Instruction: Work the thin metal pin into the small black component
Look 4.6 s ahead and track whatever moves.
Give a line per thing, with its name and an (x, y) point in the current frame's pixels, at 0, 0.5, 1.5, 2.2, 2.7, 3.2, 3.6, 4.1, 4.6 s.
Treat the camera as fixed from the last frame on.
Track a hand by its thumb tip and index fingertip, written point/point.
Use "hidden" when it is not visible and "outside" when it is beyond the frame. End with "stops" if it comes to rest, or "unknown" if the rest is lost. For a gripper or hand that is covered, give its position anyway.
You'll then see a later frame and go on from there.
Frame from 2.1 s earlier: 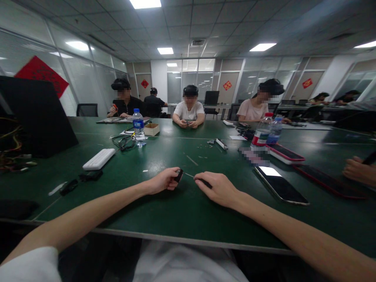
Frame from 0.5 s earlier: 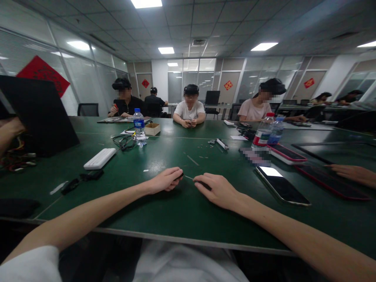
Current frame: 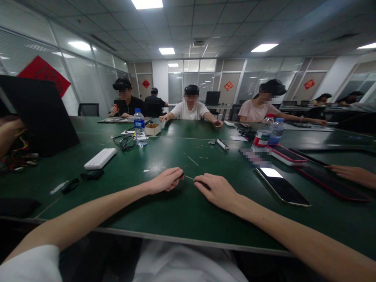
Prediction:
left hand: (184, 170)/(182, 178) (184, 172)/(181, 182) (182, 170)/(181, 180) (184, 174)/(181, 185) (185, 174)/(179, 185) (187, 177)/(178, 185) (187, 181)/(177, 185) stops
right hand: (196, 184)/(194, 182) (196, 187)/(193, 185) stops

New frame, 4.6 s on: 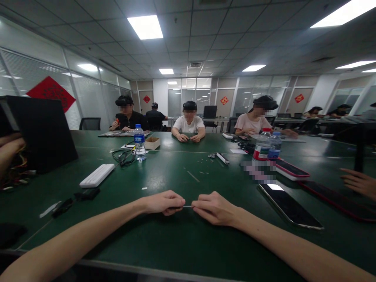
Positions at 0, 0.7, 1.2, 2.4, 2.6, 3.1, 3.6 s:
small screwdriver with thin metal pin: (195, 207) (201, 197) (206, 200) (201, 202) (201, 202) (201, 201) (198, 200)
small black component: (177, 206) (179, 195) (181, 196) (180, 194) (180, 195) (181, 196) (187, 205)
left hand: (187, 203)/(176, 208) (183, 194)/(182, 193) (184, 199)/(184, 193) (182, 199)/(184, 193) (182, 200)/(182, 193) (184, 201)/(181, 194) (190, 209)/(187, 202)
right hand: (196, 209)/(192, 208) (198, 197)/(196, 201) (203, 201)/(204, 206) (198, 202)/(198, 209) (197, 203)/(197, 208) (198, 203)/(197, 208) (190, 212)/(198, 207)

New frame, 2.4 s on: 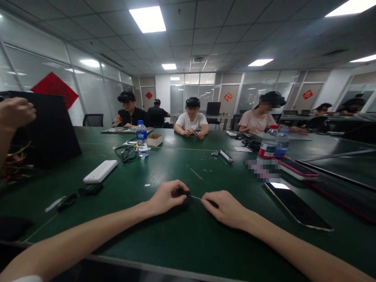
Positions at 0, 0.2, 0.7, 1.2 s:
small black component: (183, 193) (183, 194) (185, 194) (191, 204)
left hand: (185, 197)/(187, 191) (186, 198)/(186, 191) (188, 199)/(185, 193) (194, 208)/(191, 201)
right hand: (202, 201)/(202, 207) (201, 202)/(200, 206) (202, 202)/(201, 206) (194, 211)/(202, 206)

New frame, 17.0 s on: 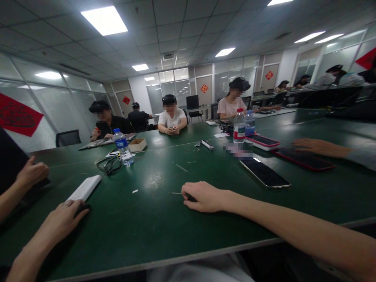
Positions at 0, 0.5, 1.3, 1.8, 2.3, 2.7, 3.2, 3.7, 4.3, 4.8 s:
small screwdriver with thin metal pin: (187, 196) (187, 194) (188, 195) (189, 195) (188, 198) (188, 198) (190, 208) (188, 204) stops
small black component: hidden (132, 190) (167, 201) (167, 199) (168, 200) (169, 201) (173, 207) (168, 209) stops
right hand: (187, 203)/(189, 200) (186, 202)/(187, 199) (185, 196)/(192, 201) (186, 196)/(193, 200) (185, 198)/(193, 202) (184, 199)/(194, 205) (184, 210)/(193, 216) (186, 207)/(190, 207) stops

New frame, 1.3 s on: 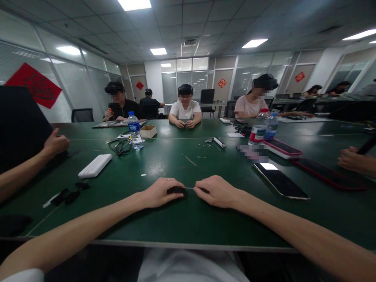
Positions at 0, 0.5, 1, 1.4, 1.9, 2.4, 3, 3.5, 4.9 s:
small screwdriver with thin metal pin: (198, 189) (199, 189) (198, 191) (198, 191) (200, 202) (198, 197) (197, 199) (197, 199) (198, 193)
small black component: (176, 190) (176, 188) (177, 190) (178, 191) (183, 198) (177, 198) (174, 196) (176, 196) (176, 192)
left hand: (183, 194)/(186, 189) (182, 192)/(185, 186) (182, 194)/(183, 187) (183, 195)/(184, 188) (187, 202)/(193, 196) (182, 199)/(190, 195) (177, 196)/(179, 193) (179, 196)/(181, 193) (177, 193)/(189, 192)
right hand: (195, 189)/(201, 195) (196, 189)/(202, 195) (195, 191)/(203, 196) (195, 192)/(203, 199) (195, 203)/(202, 210) (196, 199)/(199, 201) (195, 202)/(197, 202) (195, 201)/(197, 201) (196, 195)/(198, 196)

